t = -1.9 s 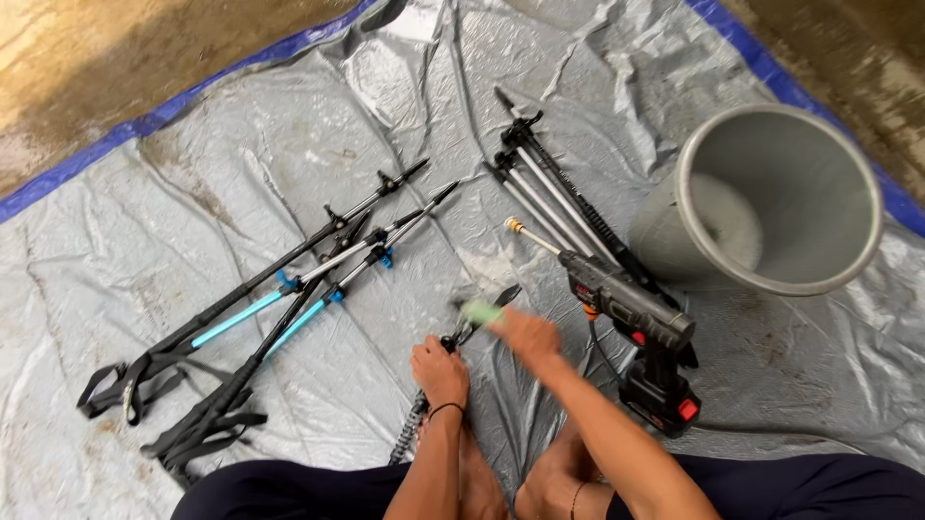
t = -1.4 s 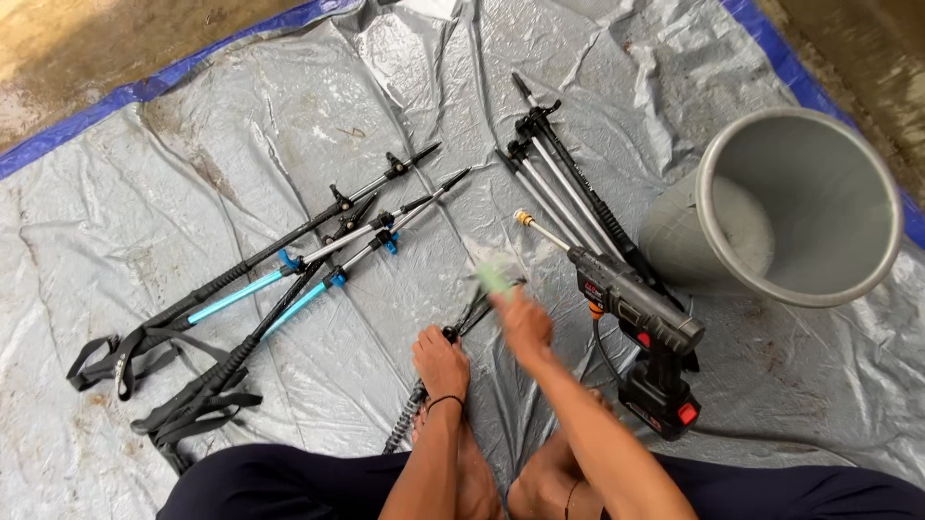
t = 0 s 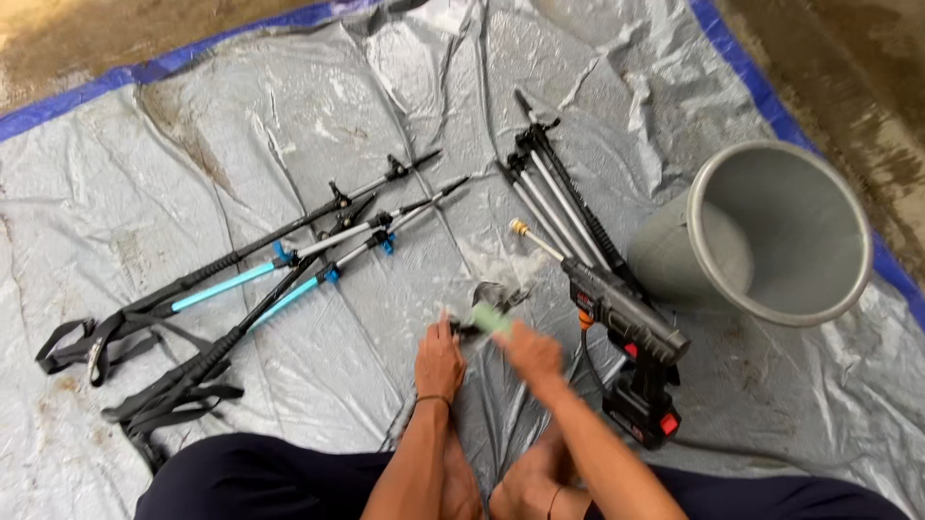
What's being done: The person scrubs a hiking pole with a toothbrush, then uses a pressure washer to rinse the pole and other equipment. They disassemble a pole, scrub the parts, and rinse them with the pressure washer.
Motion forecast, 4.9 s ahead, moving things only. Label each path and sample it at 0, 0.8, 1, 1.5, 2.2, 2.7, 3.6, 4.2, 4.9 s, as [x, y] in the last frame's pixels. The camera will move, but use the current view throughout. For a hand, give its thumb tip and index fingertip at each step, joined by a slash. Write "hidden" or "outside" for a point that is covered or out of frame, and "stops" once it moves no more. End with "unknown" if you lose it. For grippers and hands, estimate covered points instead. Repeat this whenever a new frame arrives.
light green scrub brush: [493, 321] [486, 317] [520, 296] [524, 289] [539, 257] [518, 244] [561, 205] [536, 245] [539, 221]
black hiking pole with wrist strap: [413, 396] [372, 385] [375, 385] [397, 389] [519, 256] [537, 243] [540, 270] [560, 250] [549, 227]
left hand: [456, 337]/[445, 315] [448, 331]/[440, 318] [454, 335]/[449, 316] [456, 344]/[439, 333] [557, 206]/[578, 207] [532, 177]/[550, 184] [603, 160]/[647, 162] [585, 147]/[576, 162] [556, 168]/[541, 181]
right hand: [488, 339]/[515, 332] [481, 334]/[506, 339] [515, 303]/[534, 318] [520, 303]/[533, 320] [577, 259]/[545, 239] [528, 261]/[492, 290] [543, 241]/[497, 247] [540, 269]/[500, 296] [542, 245]/[500, 282]

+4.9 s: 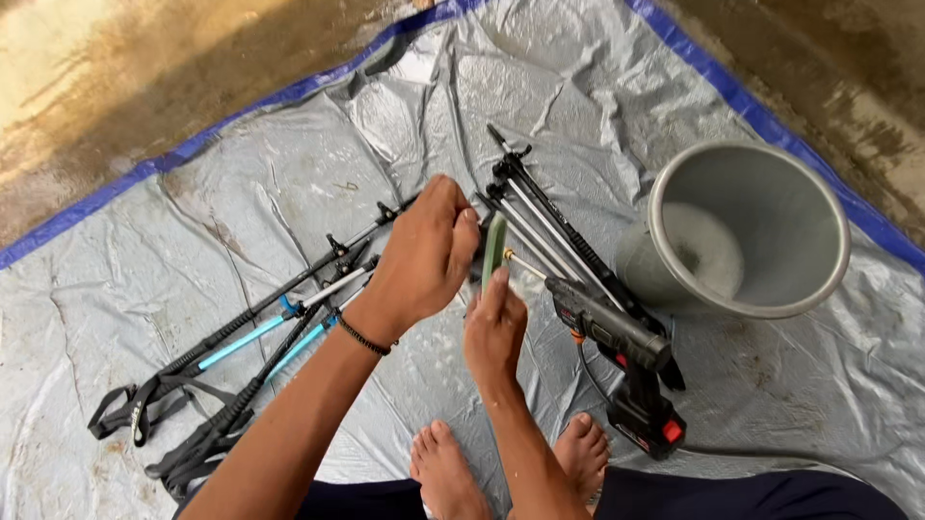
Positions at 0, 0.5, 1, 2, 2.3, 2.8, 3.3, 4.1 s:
light green scrub brush: [494, 250] [488, 248] [496, 245] [480, 293] [491, 259] [500, 256] [506, 234] [503, 262]
black hiking pole with wrist strap: [477, 260] [477, 258] [477, 243] [462, 272] [470, 262] [481, 262] [482, 262] [494, 244]
left hand: [471, 210]/[466, 221] [460, 208]/[453, 213] [469, 208]/[450, 210] [461, 201]/[449, 206] [452, 201]/[448, 206] [484, 208]/[463, 215] [475, 214]/[457, 213] [483, 215]/[467, 217]
right hand: [499, 272]/[467, 311] [493, 273]/[462, 315] [493, 272]/[456, 306] [477, 311]/[457, 347] [493, 277]/[466, 321] [506, 271]/[470, 312] [503, 269]/[472, 310] [507, 267]/[463, 309]

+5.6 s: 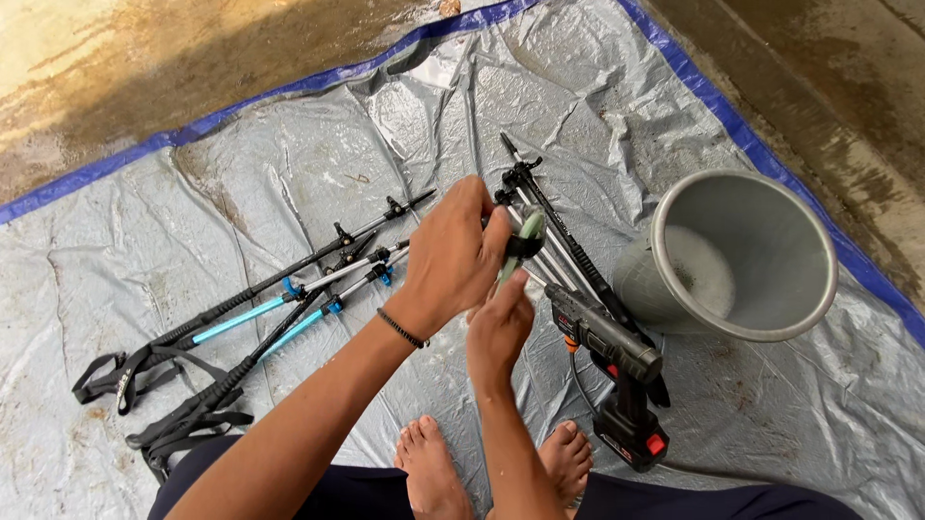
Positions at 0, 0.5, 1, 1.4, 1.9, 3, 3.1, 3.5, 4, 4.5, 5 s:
light green scrub brush: [522, 246] [518, 253] [496, 293] [501, 293] hidden [497, 291] [506, 263] [501, 284] [493, 293] [496, 286] [507, 304]
black hiking pole with wrist strap: [507, 251] [497, 281] [492, 278] [488, 275] [493, 286] [475, 281] [477, 282] [482, 291] [481, 282] [477, 296] [471, 322]
left hand: [503, 209]/[488, 214] [498, 199]/[485, 211] [486, 199]/[472, 202] [486, 197]/[471, 199] [500, 200]/[491, 207] [502, 208]/[498, 217] [501, 211]/[496, 212] [505, 213]/[499, 213] [508, 197]/[502, 205] [506, 212]/[505, 220] [525, 254]/[518, 237]
right hand: [521, 273]/[474, 311] [522, 275]/[484, 312] [487, 309]/[463, 333] [491, 296]/[474, 321] [502, 309]/[478, 339] [503, 306]/[473, 343] [512, 279]/[471, 301] [501, 297]/[470, 325] [491, 304]/[457, 333] [505, 290]/[476, 335] [486, 328]/[485, 324]

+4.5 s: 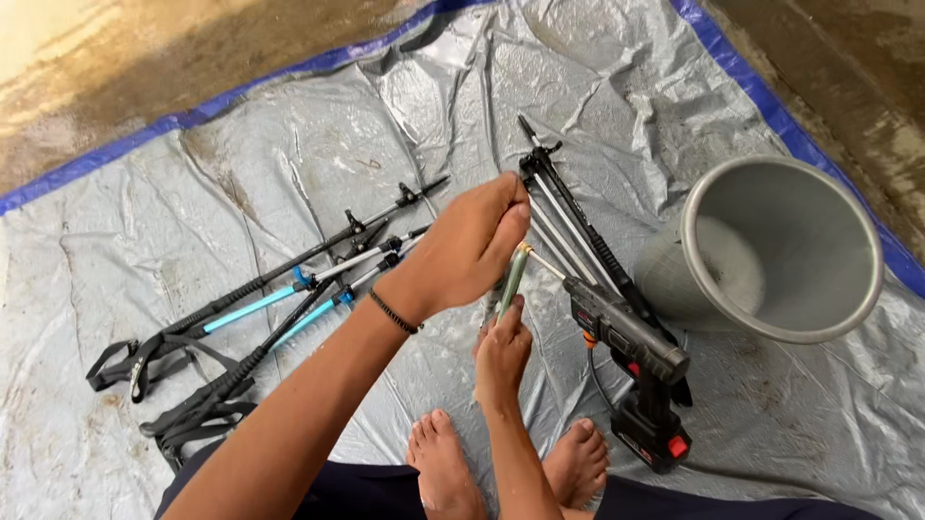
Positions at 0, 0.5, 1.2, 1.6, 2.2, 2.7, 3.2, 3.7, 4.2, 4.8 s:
light green scrub brush: [512, 285] [522, 302] [522, 294] [519, 278] [500, 321] [494, 324] [504, 305] [503, 298] [511, 285] [517, 284]
black hiking pole with wrist strap: [493, 299] [487, 328] [474, 324] [486, 310] [478, 322] [471, 333] [474, 319] [472, 325] [464, 317] [470, 314]
left hand: [527, 208]/[525, 216] [547, 256]/[539, 235] [535, 214]/[512, 220] [526, 205]/[493, 211] [542, 214]/[511, 222] [529, 221]/[508, 224] [510, 218]/[494, 199] [514, 212]/[487, 208] [507, 222]/[505, 211] [515, 243]/[518, 236]
right hand: [521, 289]/[490, 336] [500, 327]/[498, 322] [512, 309]/[481, 336] [527, 289]/[488, 324] [486, 326]/[484, 342] [507, 318]/[480, 346] [513, 308]/[490, 344] [513, 292]/[479, 328] [521, 271]/[492, 320] [525, 283]/[498, 326]

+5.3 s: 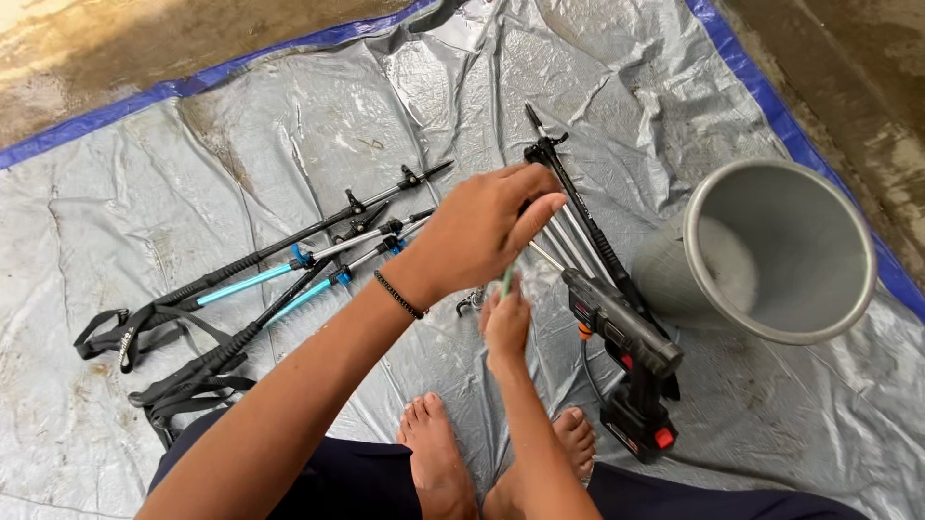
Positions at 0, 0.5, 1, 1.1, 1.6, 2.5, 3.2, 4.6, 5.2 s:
light green scrub brush: [507, 280] [496, 277] [494, 291] [500, 273] [511, 263] [508, 277] [503, 257] [538, 211] [541, 221]
black hiking pole with wrist strap: [474, 298] [480, 283] [478, 277] [482, 275] [486, 265] [476, 297] [484, 268] [527, 208] [497, 268]
left hand: [564, 202]/[558, 200] [516, 182]/[510, 176] [525, 185]/[499, 177] [520, 189]/[496, 176] [523, 191]/[480, 187] [539, 197]/[518, 169] [516, 196]/[508, 209] [531, 165]/[534, 191] [528, 188]/[514, 173]
right hand: [494, 288]/[487, 286] [497, 290]/[469, 324] [488, 306]/[498, 304] [504, 284]/[469, 323] [516, 278]/[482, 309] [500, 283]/[479, 319] [512, 264]/[477, 302] [538, 224]/[483, 236] [534, 262]/[497, 308]

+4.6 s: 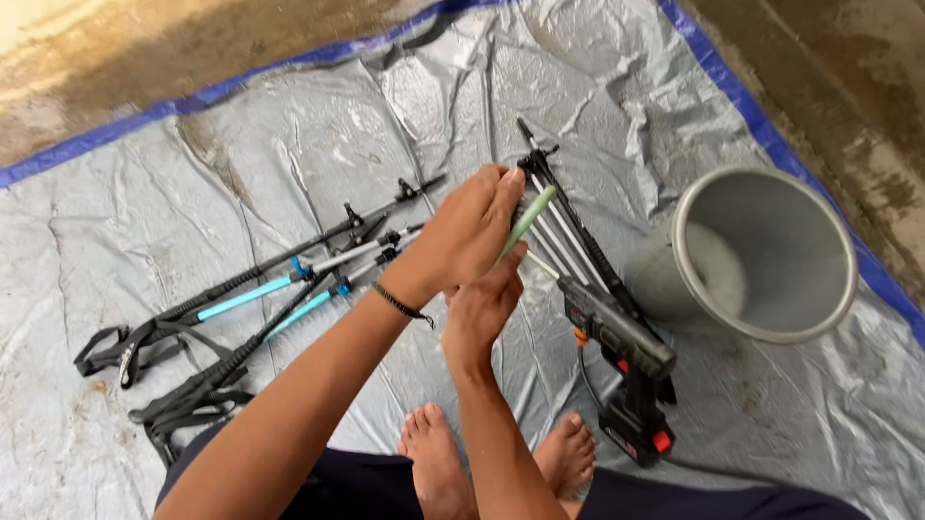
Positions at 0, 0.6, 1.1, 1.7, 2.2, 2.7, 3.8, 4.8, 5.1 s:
light green scrub brush: [528, 220] [530, 229] [520, 247] [499, 284] [507, 287] [491, 300] [485, 303] [496, 271] [479, 290]
black hiking pole with wrist strap: [516, 217] [489, 275] [505, 252] [485, 275] [480, 298] [479, 299] [466, 281] [454, 304] [458, 291]
left hand: [519, 177]/[522, 201] [516, 198]/[503, 184] [514, 196]/[517, 194] [504, 199]/[506, 195] [537, 195]/[519, 205] [514, 216]/[482, 218] [487, 196]/[458, 203] [524, 210]/[527, 212] [516, 199]/[516, 175]
right hand: [528, 232]/[475, 245] [525, 268]/[491, 314] [518, 257]/[491, 295] [504, 294]/[478, 326] [486, 326]/[484, 332] [493, 309]/[458, 345] [477, 319]/[455, 341] [503, 273]/[466, 306] [483, 296]/[453, 332]

